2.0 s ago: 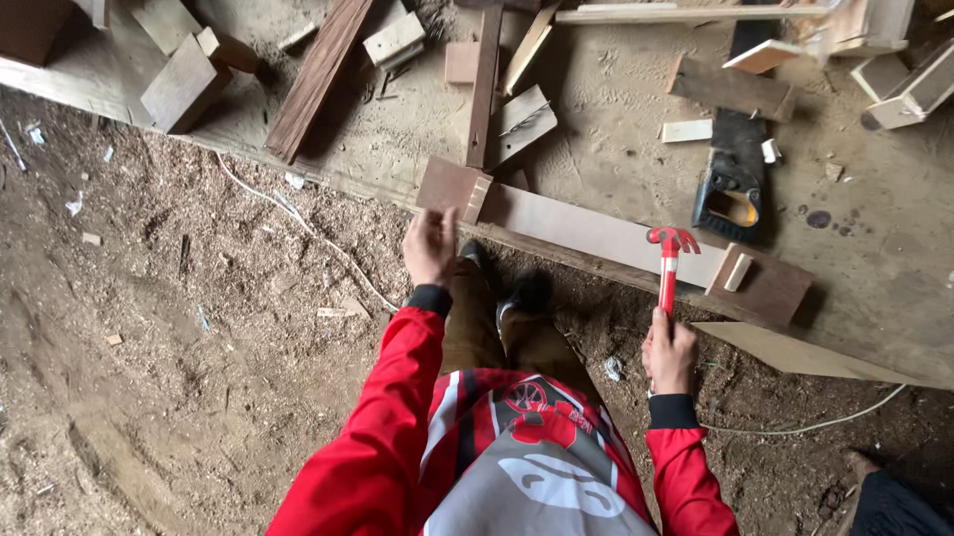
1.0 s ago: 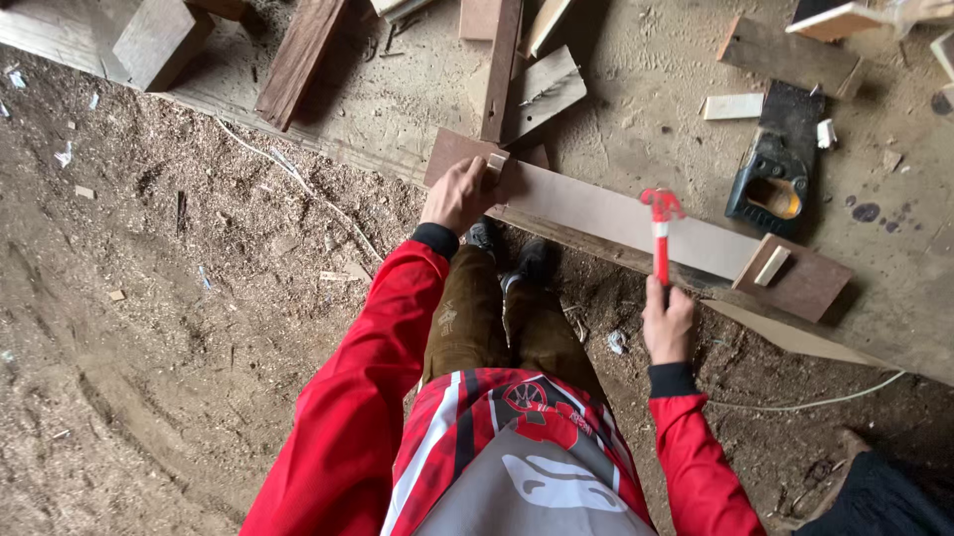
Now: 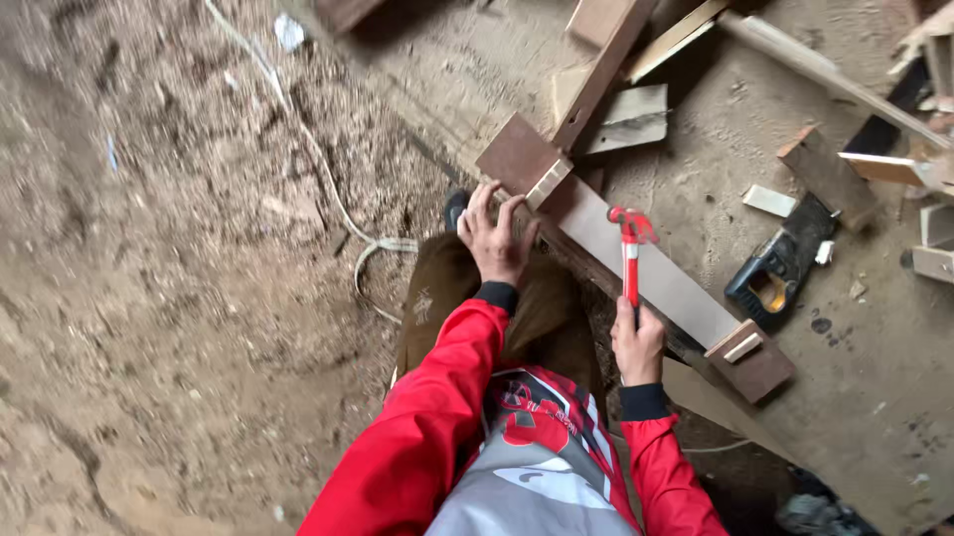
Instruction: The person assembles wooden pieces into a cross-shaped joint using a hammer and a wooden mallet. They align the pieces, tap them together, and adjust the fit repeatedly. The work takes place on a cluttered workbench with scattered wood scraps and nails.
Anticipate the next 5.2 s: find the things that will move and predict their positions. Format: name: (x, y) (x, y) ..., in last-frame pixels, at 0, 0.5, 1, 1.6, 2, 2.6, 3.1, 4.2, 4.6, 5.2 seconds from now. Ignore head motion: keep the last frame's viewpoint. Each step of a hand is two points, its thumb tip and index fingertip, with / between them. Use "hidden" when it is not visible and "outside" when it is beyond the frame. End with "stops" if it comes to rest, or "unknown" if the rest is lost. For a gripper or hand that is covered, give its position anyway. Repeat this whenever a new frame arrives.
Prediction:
red claw hammer: (630, 271) (624, 264) (604, 228) (621, 216) (694, 219) (715, 179) (642, 129) (584, 199) (595, 258) (595, 258)
long pale plywood strip with brown end plates: (626, 256) (601, 261) (585, 249) (585, 233) (564, 260) (344, 205) (218, 152) outside outside (273, 198)
left hand: (536, 221)/(522, 197) (530, 222)/(505, 203) (537, 225)/(482, 191) (505, 232)/(504, 229) (548, 236)/(529, 236) (311, 210)/(319, 203) (153, 137)/(188, 130) outside outside (198, 151)/(248, 172)
right hand: (624, 299)/(619, 324) (611, 294)/(621, 306) (597, 265)/(603, 248) (607, 249)/(613, 246) (683, 262)/(691, 288) (683, 240)/(685, 276) (612, 167)/(615, 199) (548, 187)/(567, 195) (343, 65)/(345, 47) (380, 264)/(377, 251)

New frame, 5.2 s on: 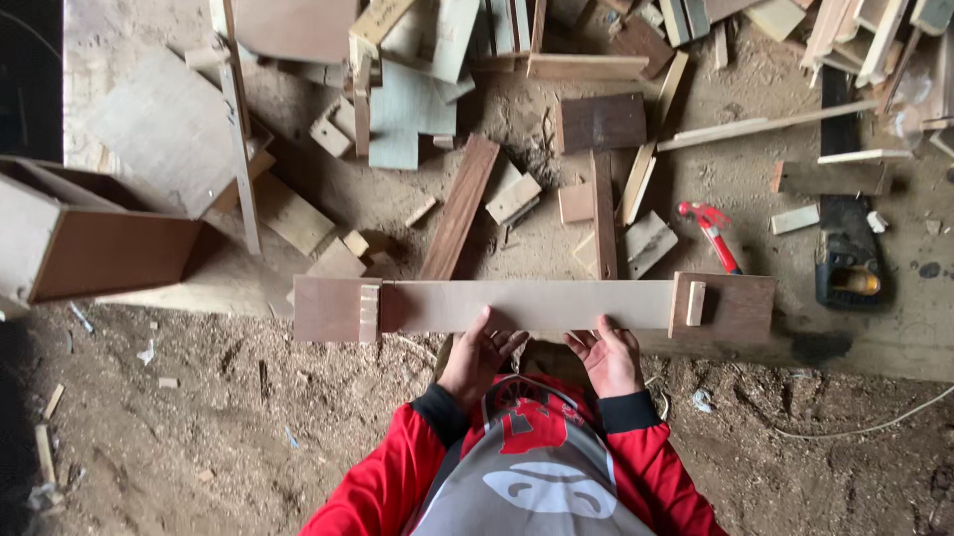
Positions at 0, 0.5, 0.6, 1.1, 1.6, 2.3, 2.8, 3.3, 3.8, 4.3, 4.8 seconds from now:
long pale plywood strip with brown end plates: (532, 305) (622, 337) (637, 346) (665, 358) (651, 315) (616, 264) (602, 253) (596, 234) (620, 224) (619, 250) (597, 260)
reddish-brown wooden plank: (461, 208) (461, 208) (461, 208) (461, 208) (461, 208) (490, 190) (452, 203) (410, 216) (529, 256) (615, 255) (581, 273)
left hand: (485, 308)/(506, 311) (558, 345)/(572, 341) (564, 346)/(582, 344) (584, 350)/(602, 339) (604, 364)/(599, 362) (496, 207)/(477, 148) (480, 184)/(437, 130) (427, 184)/(344, 146) (544, 241)/(536, 218) (580, 271)/(572, 217) (554, 303)/(552, 255)
right hand: (606, 321)/(597, 315) (677, 352)/(670, 347) (687, 357)/(684, 353) (722, 371)/(718, 367) (708, 325)/(688, 317) (673, 281)/(661, 288) (658, 264)/(650, 281) (653, 249)/(651, 270) (618, 296)/(618, 273) (633, 297)/(642, 301) (592, 322)/(620, 310)

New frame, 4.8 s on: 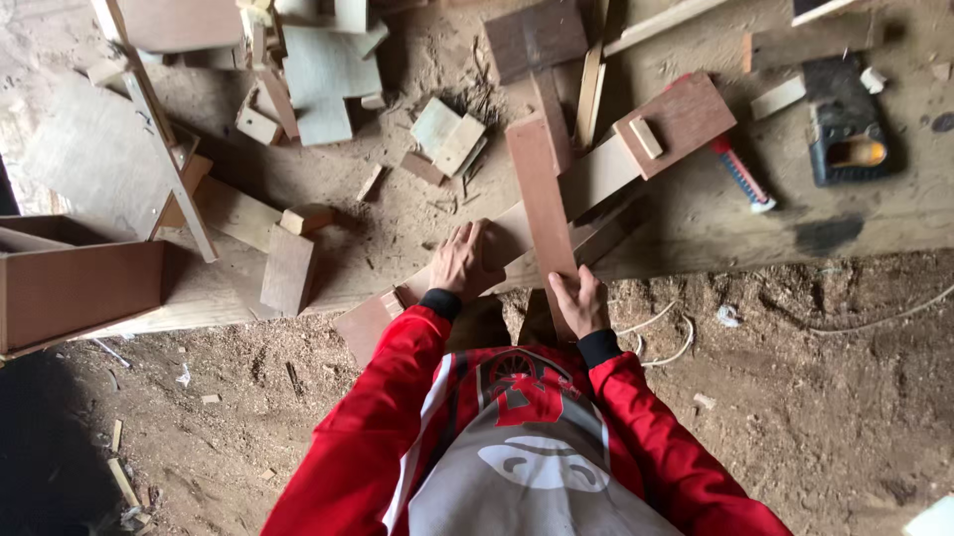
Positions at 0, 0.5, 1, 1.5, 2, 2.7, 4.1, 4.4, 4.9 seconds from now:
long pale plywood strip with brown end plates: (529, 222) (473, 287) (441, 328) (424, 321) (427, 302) (389, 308) (401, 305) (401, 306) (408, 341)
reddish-brown wooden plank: (547, 220) (466, 257) (433, 305) (399, 314) (386, 306) (376, 299) (375, 319) (374, 318) (352, 360)
left hand: (496, 273)/(484, 225) (434, 324)/(425, 276) (405, 361)/(392, 315) (395, 362)/(375, 322) (398, 348)/(385, 317) (388, 347)/(354, 314) (376, 342)/(377, 327) (380, 341)/(376, 320) (353, 371)/(348, 350)
right hand: (548, 279)/(579, 260) (467, 325)/(511, 295) (440, 366)/(478, 336) (420, 365)/(444, 335) (417, 352)/(430, 323) (407, 351)/(420, 320) (413, 340)/(447, 299) (416, 340)/(450, 298) (392, 362)/(413, 327)

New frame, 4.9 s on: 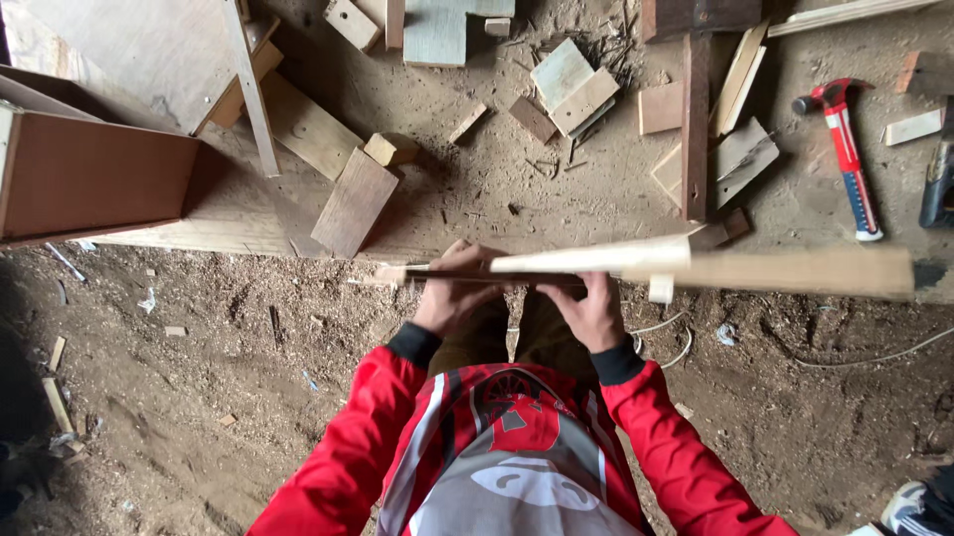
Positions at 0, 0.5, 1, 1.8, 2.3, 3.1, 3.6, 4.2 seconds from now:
long pale plywood strip with brown end plates: (581, 262) (583, 247) (542, 231) (527, 253) (555, 247) (558, 252) (527, 218) (540, 207)
reddish-brown wooden plank: (499, 277) (495, 253) (515, 244) (504, 281) (528, 275) (521, 270) (503, 247) (513, 234)
dark wooden mallet: (698, 52) (698, 52) (698, 52) (698, 52) (738, 45) (806, 62) (791, 68) outside
grey board with dark markings: (741, 159) (741, 159) (741, 159) (741, 159) (852, 107) (884, 76) stops
light yellowish wooden slat: (739, 74) (739, 74) (739, 74) (739, 74) (798, 64) outside stops
left hand: (501, 289)/(496, 264) (517, 283)/(512, 257) (521, 257)/(492, 252) (501, 288)/(489, 287) (529, 279)/(508, 274) (527, 284)/(507, 280) (512, 256)/(492, 258) (525, 244)/(503, 245)
right hand: (541, 287)/(572, 250) (549, 291)/(583, 248) (545, 264)/(581, 238) (683, 196)/(717, 146) (762, 153)/(771, 117) (722, 106)/(740, 49) (768, 102)/(794, 67) outside

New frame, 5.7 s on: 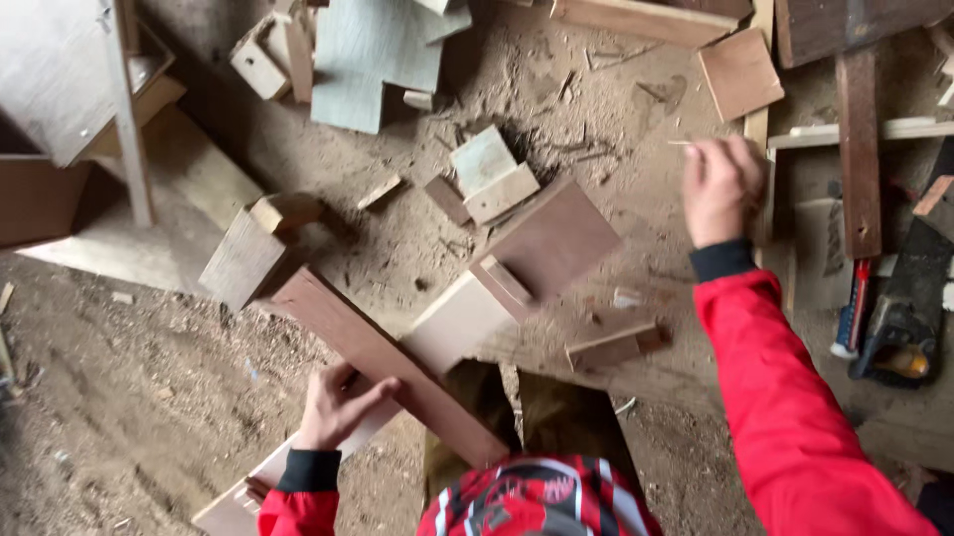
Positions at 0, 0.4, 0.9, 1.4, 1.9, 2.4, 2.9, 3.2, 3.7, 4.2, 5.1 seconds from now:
long pale plywood strip with brown end plates: (428, 345) (466, 359) (486, 358) (516, 333) (558, 351) (565, 333) stops
reddish-brown wooden plank: (388, 366) (440, 352) (519, 330) (554, 319) (608, 351) (638, 348) (629, 338) (629, 338) (623, 341) (599, 346) (557, 331)
small two-tone brown wood block: (614, 347) (614, 347) (614, 347) (614, 347) (614, 347) (644, 411) (700, 427) (774, 311) (739, 277) stops
left hand: (392, 382)/(386, 364) (443, 372)/(436, 353) (517, 357)/(501, 316) (543, 343)/(528, 295) (567, 390)/(608, 357) (583, 373)/(636, 377) (580, 385)/(628, 381) (572, 377)/(621, 367) (569, 423)/(564, 403) (538, 425)/(535, 407) (496, 217)/(521, 163)
right hand: (695, 142)/(699, 144) (662, 173)/(664, 157) (601, 189)/(602, 168) (593, 367)/(599, 311) (629, 396)/(650, 348) (630, 426)/(639, 398) (702, 441)/(718, 426) (764, 337)/(797, 318) (596, 400)/(617, 394) (584, 401)/(602, 392) (578, 194)/(589, 181)

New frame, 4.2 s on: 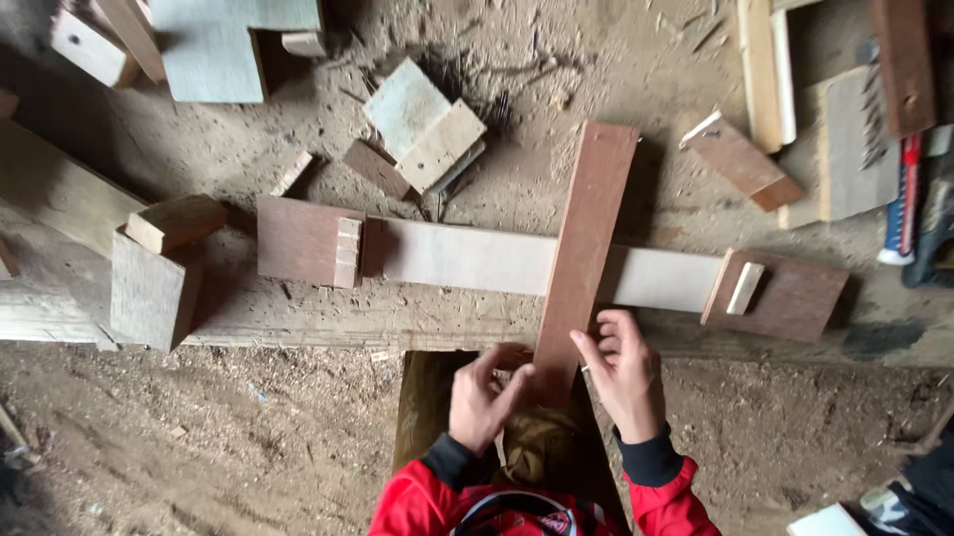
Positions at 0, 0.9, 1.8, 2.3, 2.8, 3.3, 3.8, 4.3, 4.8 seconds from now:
long pale plywood strip with brown end plates: (544, 265) (544, 265) (544, 265) (589, 271) (599, 214) stops
reddish-brown wooden plank: (583, 265) (518, 248) (554, 211) (689, 176) (480, 173) (515, 85) (525, 86) (564, 69) (558, 24)
pale blue-grey plywood piece with wooden cleat: (425, 127) (402, 84) (305, 66) (305, 66) (305, 66) (305, 66) (269, 13) (285, 48) (284, 9)
left hand: (529, 367)/(524, 349) (433, 138)/(439, 56) (413, 238)/(403, 198) (515, 283)/(515, 232) (513, 241)/(499, 205) (418, 78)/(409, 37) (289, 92)/(284, 23) (365, 101)/(361, 62) (521, 92)/(529, 25)
right hand: (580, 333)/(600, 319) (513, 79)/(521, 56) (526, 233)/(600, 188) (654, 246)/(719, 186) (526, 238)/(537, 153) (555, 65)/(563, 52) (568, 89)/(570, 95) (599, 74)/(597, 83) outside

